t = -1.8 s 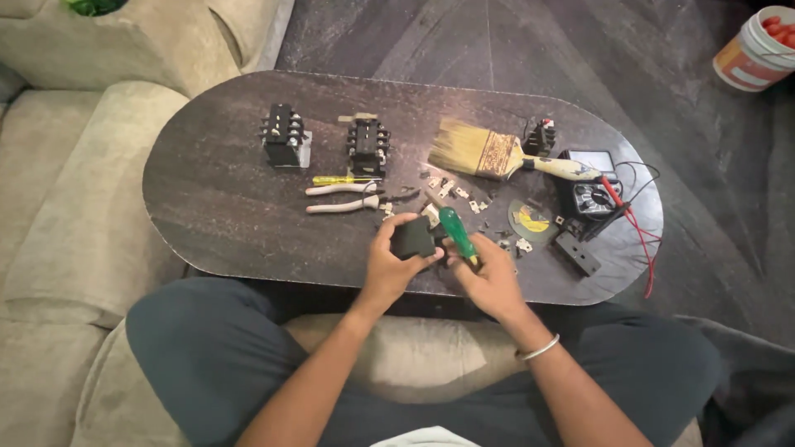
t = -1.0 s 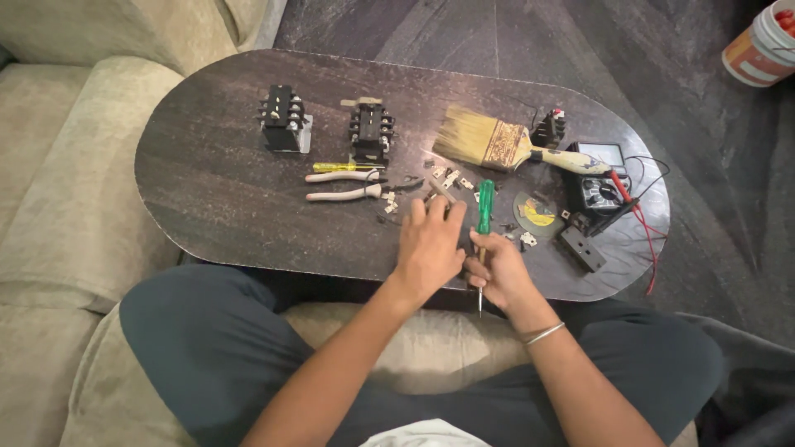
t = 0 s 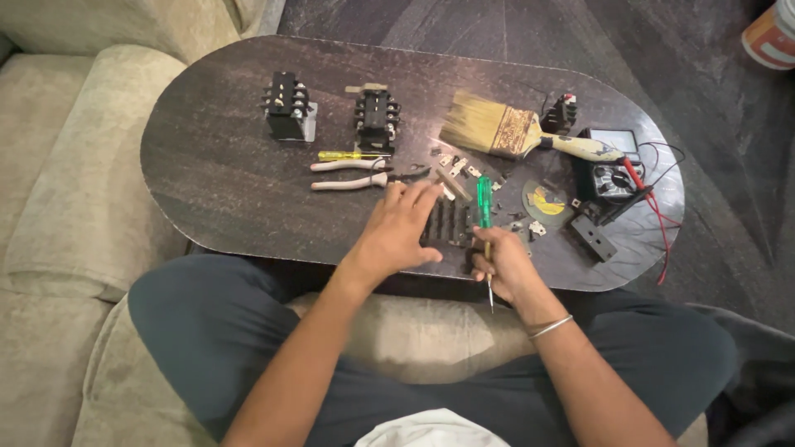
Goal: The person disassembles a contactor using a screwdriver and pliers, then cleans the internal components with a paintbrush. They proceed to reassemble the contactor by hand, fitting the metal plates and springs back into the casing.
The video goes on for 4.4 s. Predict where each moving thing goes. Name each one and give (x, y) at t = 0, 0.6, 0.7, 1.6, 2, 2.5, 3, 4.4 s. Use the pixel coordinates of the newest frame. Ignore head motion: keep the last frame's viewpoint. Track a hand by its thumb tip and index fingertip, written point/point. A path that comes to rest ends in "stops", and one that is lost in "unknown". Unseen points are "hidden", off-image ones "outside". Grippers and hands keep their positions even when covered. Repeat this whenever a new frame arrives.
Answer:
black contactor housing: (445, 222) (446, 223) (447, 223) (448, 220) (442, 206) (384, 177) (384, 185) (406, 190)
green-handled screwdriver: (486, 238) (487, 240) (486, 240) (496, 237) (502, 234) (506, 227) (523, 228) (515, 224)
left hand: (435, 258)/(439, 187) (437, 250)/(440, 194) (438, 249)/(440, 195) (441, 250)/(443, 192) (446, 240)/(437, 179) (396, 206)/(367, 156) (355, 179)/(391, 189) (376, 183)/(417, 205)
right hand: (479, 229)/(478, 238) (481, 226)/(473, 236) (482, 228)/(472, 236) (489, 218)/(485, 230) (497, 216)/(487, 222) (507, 218)/(499, 213) (524, 235)/(522, 216) (558, 164)/(553, 134)

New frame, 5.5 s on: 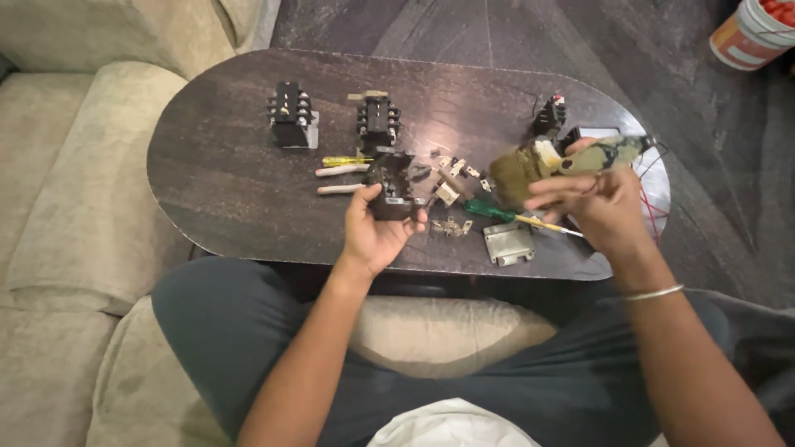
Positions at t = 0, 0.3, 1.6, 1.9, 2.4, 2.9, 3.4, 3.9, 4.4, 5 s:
black contactor housing: (395, 185) (392, 183) (408, 195) (411, 194) (401, 191) (402, 185) (408, 189) (412, 193) (400, 187) (403, 192)
wide paintbrush: (559, 165) (573, 158) (535, 172) (507, 191) (548, 147) (557, 146) (558, 139) (558, 144) (558, 157) (575, 166)
left hand: (374, 185)/(406, 180) (381, 189)/(394, 169) (402, 202)/(399, 169) (402, 204)/(404, 166) (392, 205)/(388, 157) (393, 197)/(385, 150) (402, 199)/(399, 155) (404, 207)/(399, 157) (388, 199)/(386, 151) (397, 213)/(390, 151)
right hand: (573, 190)/(571, 153) (577, 175)/(609, 157) (515, 199)/(531, 160) (480, 217)/(486, 182) (522, 179)/(541, 127) (531, 176)/(553, 129) (534, 169)/(558, 116) (537, 177)/(554, 126) (534, 189)/(545, 148) (575, 165)/(584, 149)

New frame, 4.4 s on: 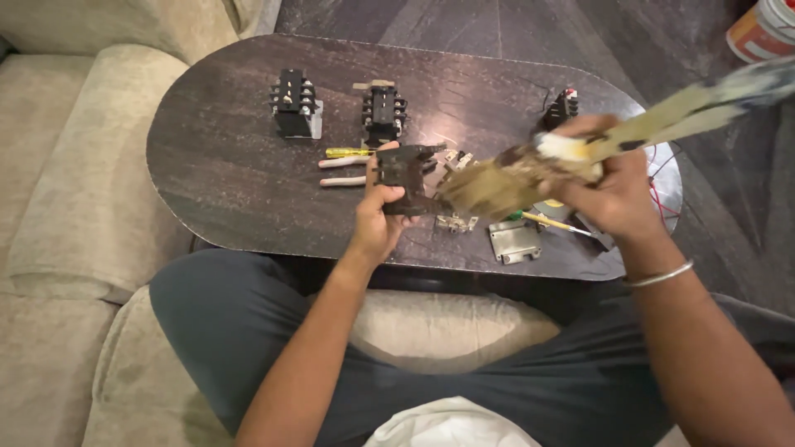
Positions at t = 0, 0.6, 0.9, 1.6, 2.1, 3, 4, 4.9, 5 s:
black contactor housing: (407, 180) (410, 186) (413, 187) (410, 190) (419, 166) (421, 156) (427, 162) (451, 178) (460, 181)
wide paintbrush: (575, 151) (591, 161) (590, 162) (562, 165) (565, 175) (558, 132) (531, 226) (525, 244) (526, 246)
left hand: (395, 193)/(393, 143) (404, 207)/(397, 143) (408, 210)/(399, 145) (406, 210)/(395, 150) (418, 180)/(410, 129) (417, 171)/(411, 121) (425, 184)/(415, 128) (450, 203)/(429, 133) (456, 208)/(437, 140)
right hand: (546, 184)/(559, 142) (588, 160)/(598, 144) (589, 157)/(585, 145) (586, 184)/(578, 177) (522, 207)/(493, 156) (570, 156)/(557, 99) (516, 180)/(499, 164) (467, 203)/(479, 191) (468, 208)/(482, 201)

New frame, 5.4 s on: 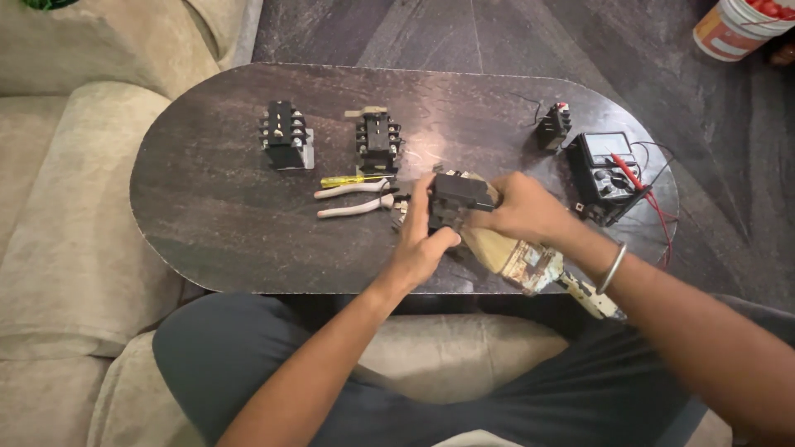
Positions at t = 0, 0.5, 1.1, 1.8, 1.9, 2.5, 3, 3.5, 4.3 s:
black contactor housing: (460, 206) (465, 215) (470, 219) (448, 215) (448, 214) (454, 216) (438, 217) (443, 218) (458, 226)
wide paintbrush: (534, 264) (533, 275) (535, 261) (528, 263) (527, 265) (518, 261) (553, 230) (542, 247) (528, 253)
left hand: (453, 236)/(438, 171) (456, 244)/(442, 182) (456, 251)/(446, 181) (445, 233)/(442, 187) (447, 235)/(441, 188) (458, 238)/(443, 187) (433, 230)/(428, 194) (436, 229)/(433, 194) (433, 235)/(473, 207)
right hand: (473, 220)/(483, 213) (474, 232)/(484, 210) (489, 228)/(489, 196) (472, 212)/(497, 201) (472, 213)/(496, 200) (473, 222)/(489, 202) (498, 207)/(537, 195) (496, 232)/(527, 206) (492, 214)/(532, 176)

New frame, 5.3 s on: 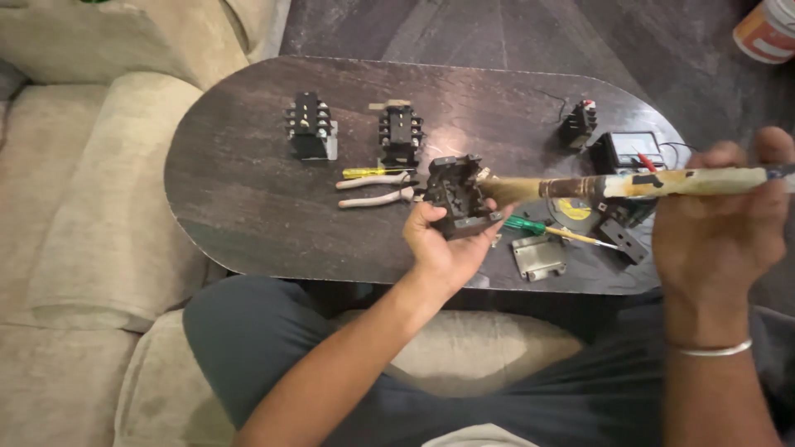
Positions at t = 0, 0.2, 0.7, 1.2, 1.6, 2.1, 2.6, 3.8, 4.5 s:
black contactor housing: (461, 196) (456, 194) (457, 190) (449, 186) (460, 210) (466, 213) (475, 206) (465, 195) (459, 178)
wide paintbrush: (615, 186) (588, 175) (667, 162) (587, 174) (596, 177) (598, 193) (622, 207) (595, 241) (571, 218)
left hand: (437, 209)/(465, 182) (431, 207)/(463, 181) (445, 194)/(477, 194) (442, 194)/(475, 191) (456, 219)/(470, 188) (458, 222)/(462, 182) (464, 211)/(471, 181) (448, 192)/(480, 201) (437, 182)/(480, 189)
right hand: (751, 189)/(756, 157) (579, 190)/(617, 153) (656, 165)/(705, 161) (580, 177)/(618, 157) (586, 170)/(609, 154) (593, 195)/(628, 169) (604, 221)/(636, 190) (583, 264)/(622, 233) (565, 234)/(595, 212)

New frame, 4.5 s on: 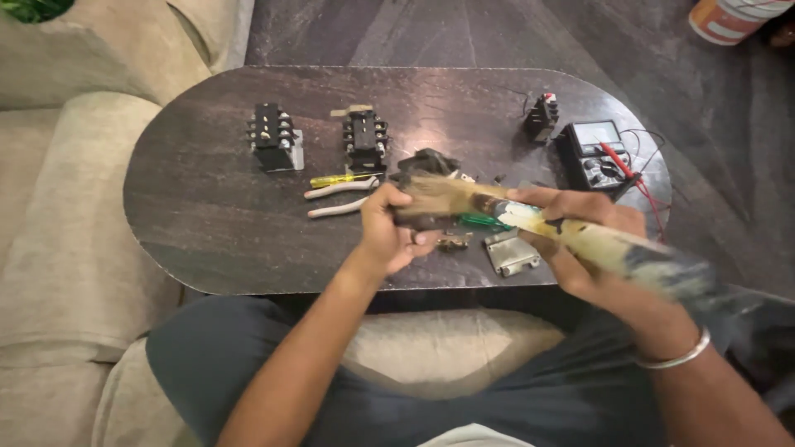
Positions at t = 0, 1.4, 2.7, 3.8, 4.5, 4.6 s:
black contactor housing: (426, 186) (425, 202) (427, 193) (434, 202) (431, 213) (430, 218)
wide paintbrush: (532, 221) (563, 186) (611, 221) (552, 239) (562, 232) (608, 222)
left hand: (404, 192)/(448, 196) (422, 201)/(430, 181) (406, 223)/(417, 154) (411, 226)/(426, 170) (405, 216)/(440, 198) (401, 213)/(449, 208)
right hand: (527, 237)/(552, 214) (576, 180)/(588, 168) (631, 212)/(676, 196) (524, 248)/(562, 221) (554, 251)/(582, 214) (596, 234)/(632, 195)

